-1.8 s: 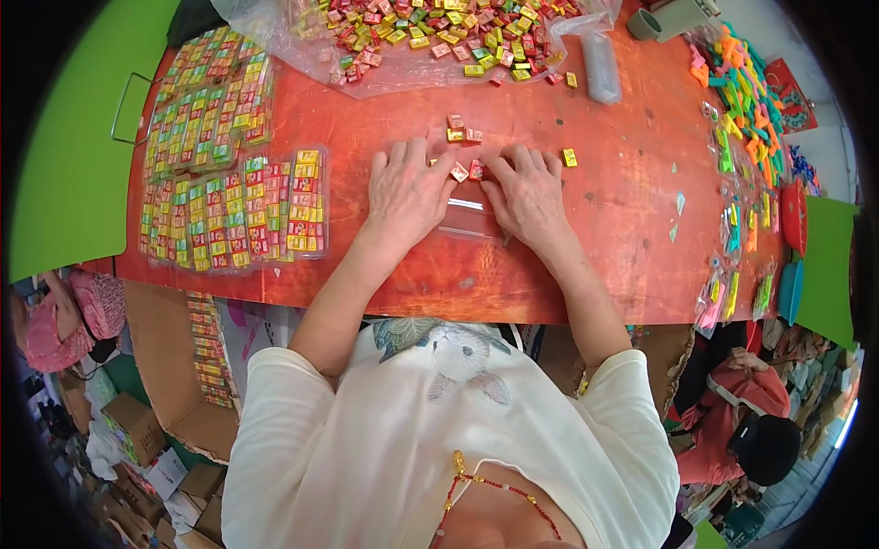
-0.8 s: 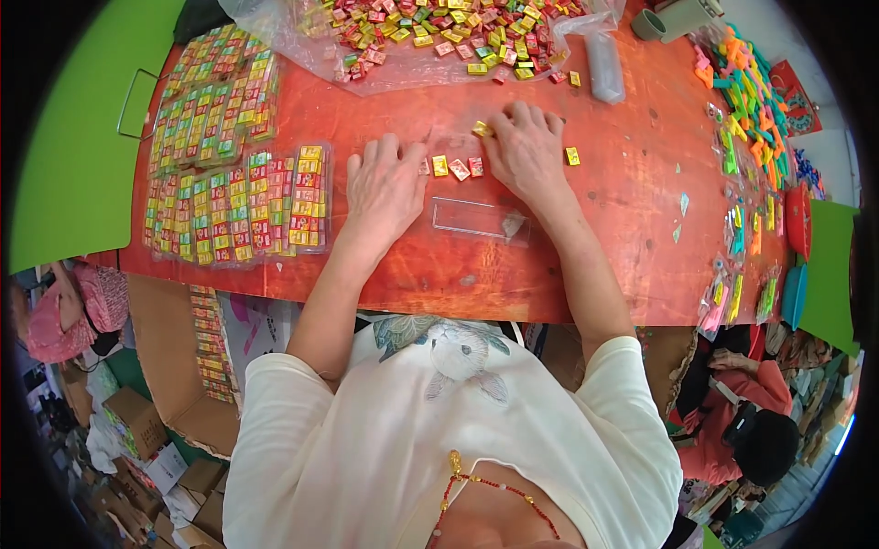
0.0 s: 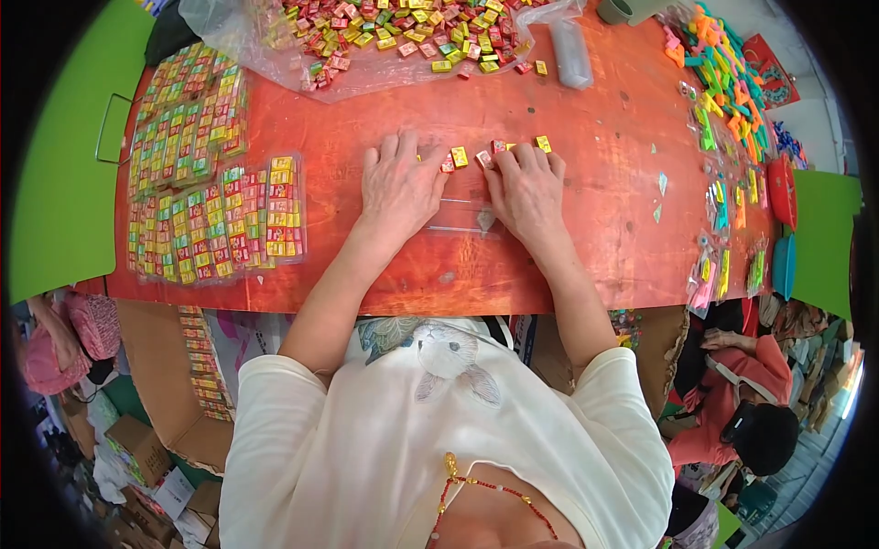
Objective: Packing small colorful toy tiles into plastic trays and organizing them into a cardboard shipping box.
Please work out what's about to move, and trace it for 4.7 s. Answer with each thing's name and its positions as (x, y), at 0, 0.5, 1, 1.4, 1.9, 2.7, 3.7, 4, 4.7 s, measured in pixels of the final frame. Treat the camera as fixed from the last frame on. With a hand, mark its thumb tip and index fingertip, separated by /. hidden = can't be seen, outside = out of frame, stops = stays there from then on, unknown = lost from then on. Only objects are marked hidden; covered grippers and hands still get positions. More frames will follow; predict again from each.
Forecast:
clear plastic tile tray: (459, 215) (459, 215) (459, 215) (455, 220) (463, 223) (469, 216) (460, 214) (305, 125) (274, 199)
red toy tile: (448, 163) (442, 160) (439, 160) (462, 219) (464, 223) hidden hidden hidden hidden
yellow toy tile: (459, 156) (459, 156) (453, 160) (474, 222) (479, 223) hidden hidden hidden hidden
yellow toy tile: (511, 147) (512, 150) (513, 152) (513, 152) (513, 152) (497, 215) (486, 206) (339, 101) hidden
left hand: (441, 175)/(442, 150) (404, 193)/(400, 142) (428, 173)/(428, 149) (446, 231)/(452, 205) (453, 256)/(457, 197) (462, 239)/(474, 200) (457, 230)/(472, 196) (330, 148)/(324, 104) (288, 197)/(264, 166)
right hand: (490, 170)/(498, 160) (490, 173)/(492, 147) (455, 169)/(450, 148) (476, 232)/(476, 206) (495, 218)/(494, 197) (495, 220)/(500, 204) (528, 200)/(522, 191) (529, 202)/(521, 193) (514, 200)/(512, 191)

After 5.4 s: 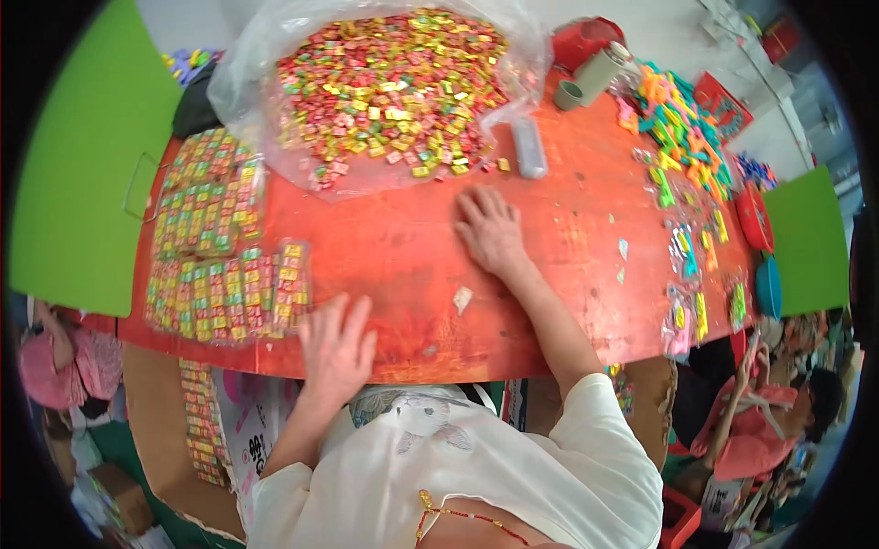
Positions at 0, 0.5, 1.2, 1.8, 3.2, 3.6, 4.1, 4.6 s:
clear plastic tile tray: (290, 285) (290, 285) (316, 348) (334, 380) (183, 417) (197, 363) (206, 342) (205, 351)
left hand: (368, 334)/(362, 299) (345, 350)/(337, 336) (300, 381)/(315, 372) (351, 409)/(355, 379) (179, 419)/(179, 410) (192, 360)/(194, 360) (202, 337)/(204, 342) (202, 344)/(200, 356)
right hand: (460, 229)/(463, 200) (354, 240)/(348, 215) (313, 303)/(299, 271) (318, 345)/(299, 323) (239, 438)/(201, 411) (232, 382)/(228, 327) (229, 362)/(236, 317) (261, 328)/(253, 306)

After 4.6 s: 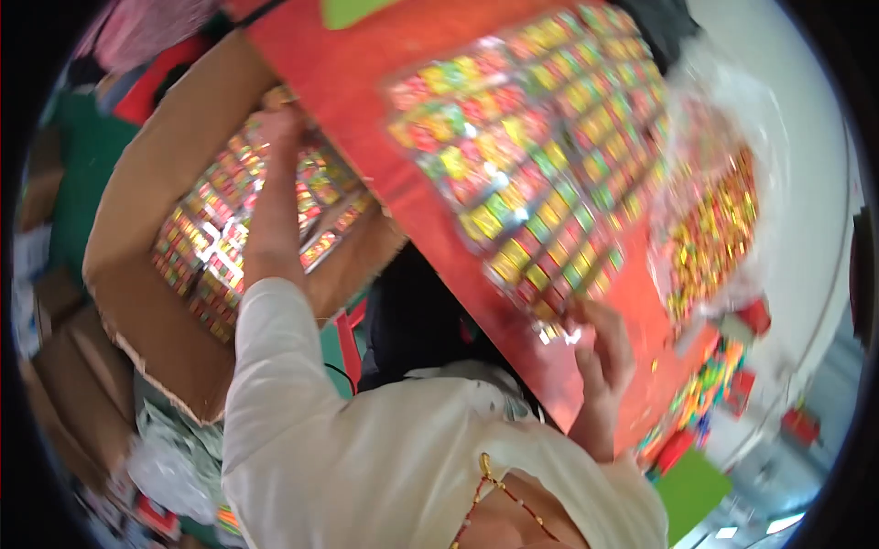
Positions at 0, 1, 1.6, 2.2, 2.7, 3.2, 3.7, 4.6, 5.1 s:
second stack of filled tile trays: (585, 291) (549, 293) (520, 366) (455, 391) (242, 157) (272, 128) (217, 137) (266, 134) (266, 134)
third stack of filled tile trays: (558, 272) (558, 272) (558, 272) (558, 272) (558, 272) (553, 301) (544, 309) (508, 272) (512, 320)
left hand: (290, 107)/(271, 113) (496, 357)/(490, 328) (523, 390)/(525, 352) (461, 424)/(453, 367) (252, 160)/(249, 151) (283, 120)/(278, 121) (278, 119)/(255, 118) (463, 315)/(454, 303) (465, 336)/(471, 337)
right hand: (577, 347)/(580, 308) (584, 281)/(590, 267) (547, 353)/(563, 326) (476, 402)/(483, 350) (491, 400)/(501, 363) (512, 383)/(530, 342) (523, 378)/(531, 346) (564, 270)/(576, 257) (556, 328)/(570, 312)

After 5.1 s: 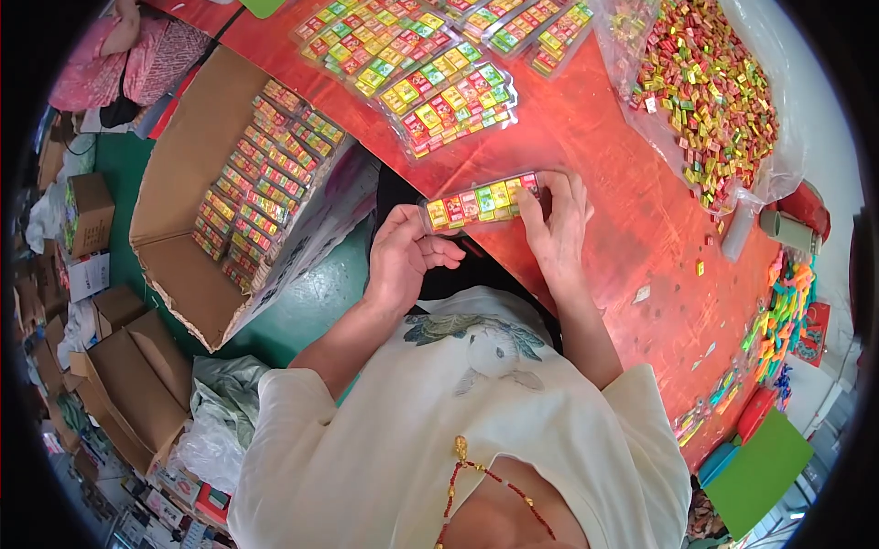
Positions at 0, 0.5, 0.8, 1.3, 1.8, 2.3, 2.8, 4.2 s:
third stack of filled tile trays: (481, 202) (484, 224) (496, 255) (483, 288) (368, 272) (223, 166) (255, 133) (262, 126)
left hand: (413, 208)/(428, 216) (459, 243)/(439, 213) (490, 278)/(495, 271) (493, 307)/(493, 269) (415, 274)/(401, 237) (242, 162)/(240, 153) (270, 128)/(263, 129) (270, 124)/(267, 120)
right hand: (522, 193)/(538, 177) (517, 207)/(527, 185) (515, 211)/(518, 179) (477, 246)/(478, 209) (363, 253)/(339, 199) (328, 190)/(306, 126) (397, 207)/(388, 149) (493, 170)/(488, 139)

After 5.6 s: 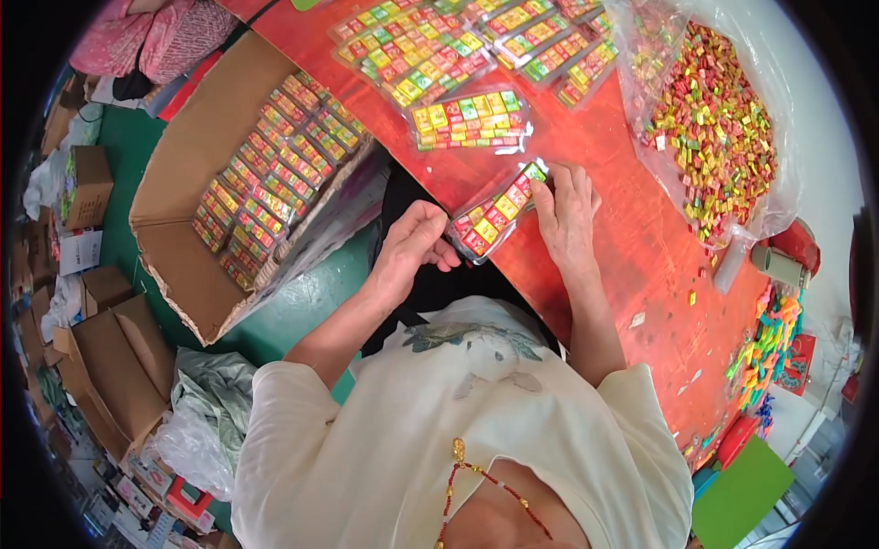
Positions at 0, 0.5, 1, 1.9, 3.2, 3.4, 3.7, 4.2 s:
fourth stack of filled tile trays: (497, 213) (476, 291) (453, 302) (241, 160) (262, 135) (277, 126) (267, 132) (267, 132)
left hand: (442, 215)/(447, 224) (482, 300)/(490, 262) (463, 315)/(467, 268) (247, 149)/(252, 148) (273, 126)/(256, 133) (283, 125)/(268, 130) (264, 132)/(248, 131) (349, 148)/(359, 139)
right hand: (532, 184)/(542, 168) (485, 246)/(483, 225) (448, 269)/(446, 233) (406, 228)/(407, 153) (416, 260)/(405, 214) (422, 255)/(414, 210) (490, 192)/(489, 160) (514, 103)/(527, 86)

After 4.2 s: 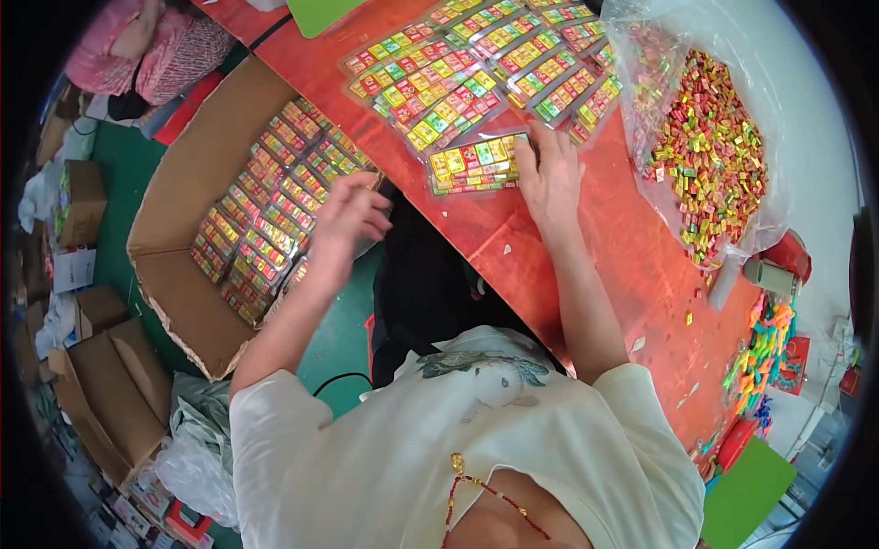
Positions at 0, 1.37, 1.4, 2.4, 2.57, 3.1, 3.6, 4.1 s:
fifth stack of filled tile trays: (478, 163) (477, 308) (478, 308) (262, 219) (251, 199) (266, 178) (268, 178) (276, 175)
left hand: (361, 188)/(370, 178) (489, 309)/(498, 306) (491, 311)/(499, 307) (271, 215)/(261, 197) (251, 187)/(240, 179) (273, 172)/(261, 168) (258, 174)/(253, 174) (263, 175)/(259, 172)
right hand: (524, 144)/(536, 124) (489, 264)/(480, 235) (490, 264)/(481, 236) (462, 232)/(453, 197) (473, 237)/(462, 204) (473, 248)/(469, 217) stops

